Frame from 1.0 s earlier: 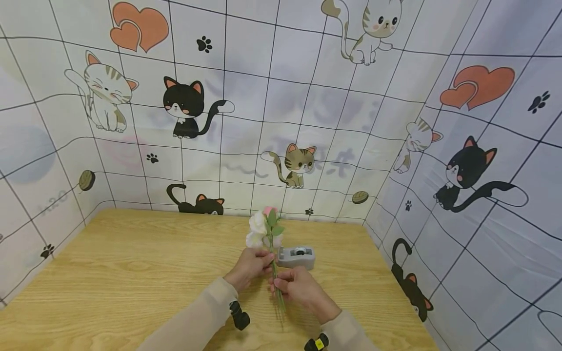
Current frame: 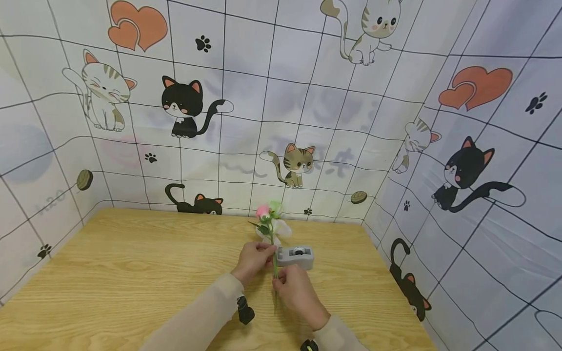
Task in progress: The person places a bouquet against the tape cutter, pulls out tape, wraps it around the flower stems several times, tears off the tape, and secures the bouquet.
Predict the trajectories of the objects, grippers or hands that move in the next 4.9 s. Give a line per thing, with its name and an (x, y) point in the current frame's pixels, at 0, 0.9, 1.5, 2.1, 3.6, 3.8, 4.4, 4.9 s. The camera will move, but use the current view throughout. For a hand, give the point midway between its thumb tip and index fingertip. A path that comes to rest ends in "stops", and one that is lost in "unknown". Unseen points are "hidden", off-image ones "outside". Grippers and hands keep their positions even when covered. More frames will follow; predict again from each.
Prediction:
right hand: (277, 284) (275, 276) (294, 255) stops

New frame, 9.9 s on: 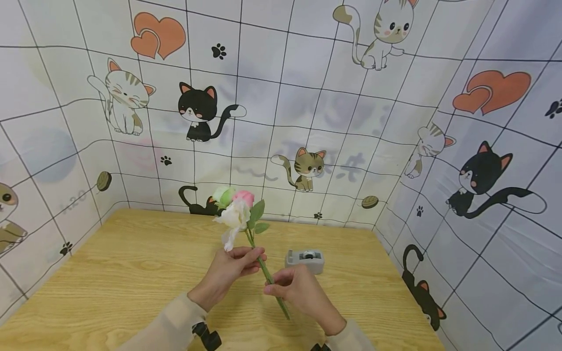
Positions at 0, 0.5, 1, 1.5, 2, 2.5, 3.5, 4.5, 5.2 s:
bouquet of pink, white and green flowers: (254, 247) (254, 246) (254, 244) (252, 243) (249, 243) (249, 245) (269, 243) (316, 242) (336, 246)
left hand: (266, 251) (265, 249) (268, 249) (267, 249) (265, 251) (264, 252) (251, 259) (211, 258) (199, 259)
right hand: (268, 290) (268, 288) (268, 289) (269, 286) (269, 286) (270, 287) (285, 284) (328, 274) (346, 275)

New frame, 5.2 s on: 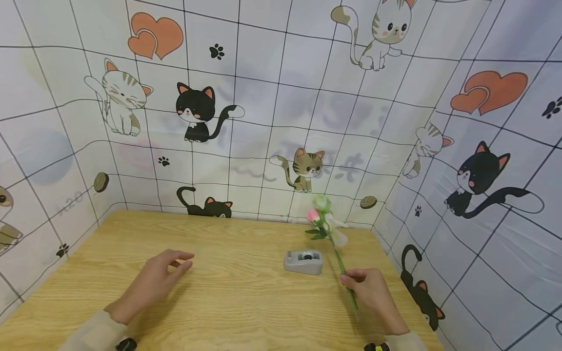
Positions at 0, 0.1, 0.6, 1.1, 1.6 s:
right hand: (345, 275) (346, 276) (350, 282) (350, 288) (348, 288)

